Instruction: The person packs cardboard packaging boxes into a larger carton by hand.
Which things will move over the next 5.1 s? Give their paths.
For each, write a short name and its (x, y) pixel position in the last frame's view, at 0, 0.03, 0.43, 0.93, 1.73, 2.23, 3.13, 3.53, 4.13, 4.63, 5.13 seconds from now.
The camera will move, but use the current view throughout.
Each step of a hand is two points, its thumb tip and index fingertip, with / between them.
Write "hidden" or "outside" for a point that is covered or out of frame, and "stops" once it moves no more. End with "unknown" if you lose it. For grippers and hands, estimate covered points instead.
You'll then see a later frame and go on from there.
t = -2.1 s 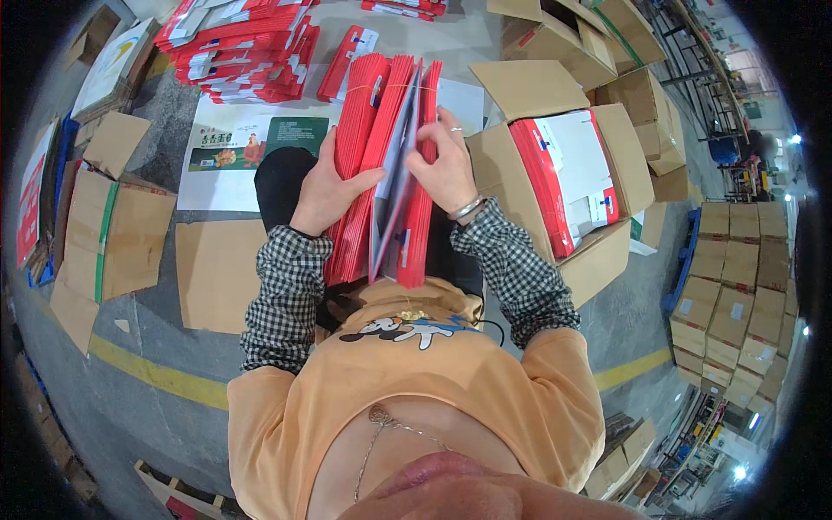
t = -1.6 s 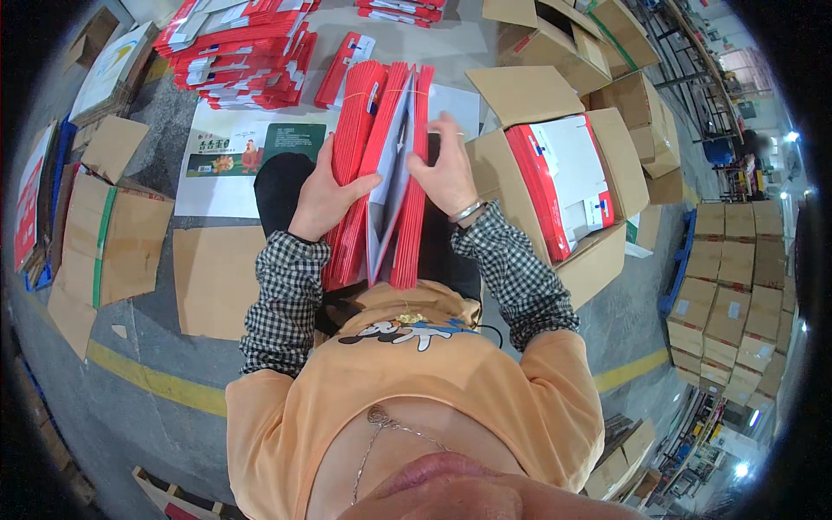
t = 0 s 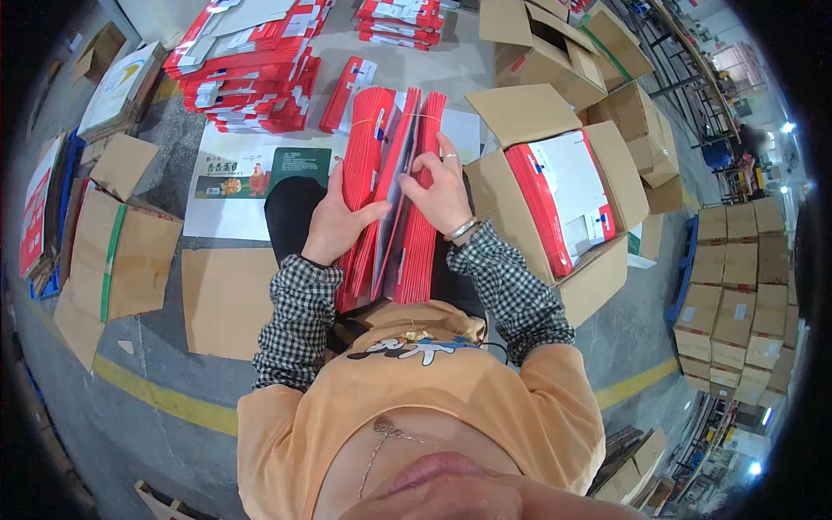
bundle of flat red and white boxes: (408, 195) (408, 195) (408, 196) (411, 197) (414, 198) (415, 197) (424, 202) (425, 200) (432, 194) stops
bundle of flat red and white boxes: (361, 192) (361, 192) (361, 192) (359, 193) (360, 195) (361, 194) (368, 198) (377, 200) (384, 195) (389, 196) (395, 200)
left hand: (386, 204)/(342, 159) (386, 204)/(342, 159) (386, 206)/(340, 158) (383, 207)/(338, 160) (390, 214)/(341, 160) (390, 215)/(337, 159) (390, 212)/(358, 170) (400, 204)/(385, 173) (395, 204)/(386, 176) stops
right hand: (410, 177)/(418, 167) (411, 177)/(419, 167) (401, 181)/(418, 169) (430, 181)/(413, 157) (401, 183)/(418, 171) (401, 181)/(419, 165) (404, 182)/(426, 173) (394, 190)/(428, 173) (399, 190)/(423, 185) (400, 188)/(418, 178) (418, 185)/(422, 164)

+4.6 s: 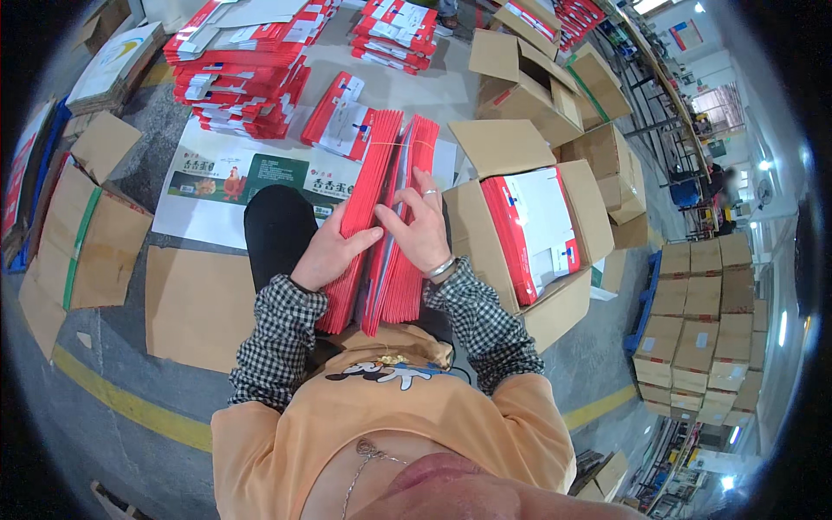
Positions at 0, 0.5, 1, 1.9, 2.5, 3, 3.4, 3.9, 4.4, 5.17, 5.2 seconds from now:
left hand: (378, 229)/(369, 196) (374, 229)/(371, 202) (377, 226)/(373, 201) (376, 222)/(377, 199) (371, 222)/(373, 201) (372, 220)/(377, 199) (365, 215)/(371, 199) (364, 216)/(372, 202) (362, 211)/(374, 204) (358, 224)/(360, 205) (355, 223)/(359, 202)
right hand: (381, 210)/(399, 201) (399, 209)/(405, 189) (395, 207)/(399, 193) (385, 208)/(398, 183) (384, 208)/(401, 190) (388, 207)/(395, 188) (387, 204)/(398, 188) (393, 203)/(389, 175) (374, 207)/(396, 196) (389, 207)/(408, 166) (389, 206)/(412, 163)

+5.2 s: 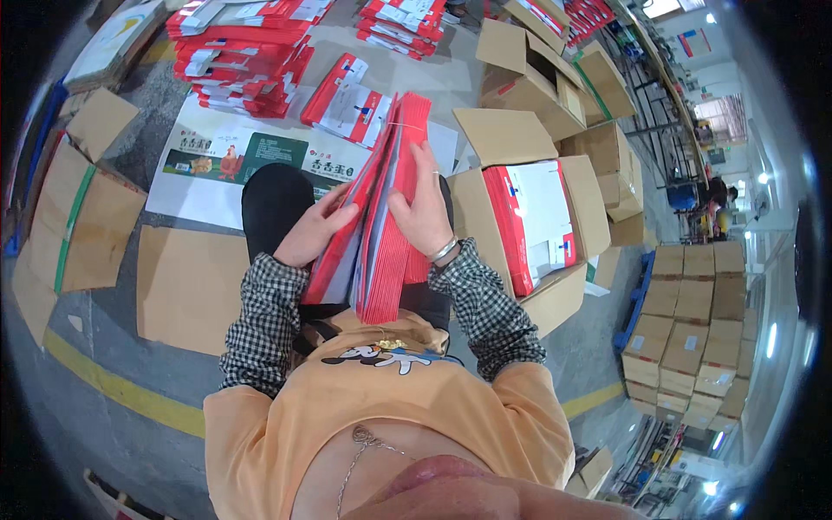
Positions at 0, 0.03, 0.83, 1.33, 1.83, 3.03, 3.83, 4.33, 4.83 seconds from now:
bundle of flat red and white boxes: (416, 191) (415, 191) (374, 192) (380, 101) (275, 131) (607, 195) (541, 217) (541, 217) hidden
bundle of flat red and white boxes: (372, 211) (372, 210) (305, 199) (276, 240) (315, 271) (552, 220) hidden hidden hidden
left hand: (358, 206)/(360, 186) (356, 205)/(359, 184) (309, 195)/(299, 174) (208, 268)/(211, 230) (185, 240)/(203, 229) (592, 134)/(585, 116) (296, 147)/(280, 134) (296, 203)/(275, 187) (276, 321)/(267, 341)
right hand: (391, 189)/(412, 149) (391, 189)/(416, 146) (388, 234)/(366, 208) (472, 77)/(476, 76) (412, 54)/(398, 69) (604, 263)/(601, 256) (589, 210)/(606, 216) (548, 228)/(553, 228) (94, 235)/(102, 231)

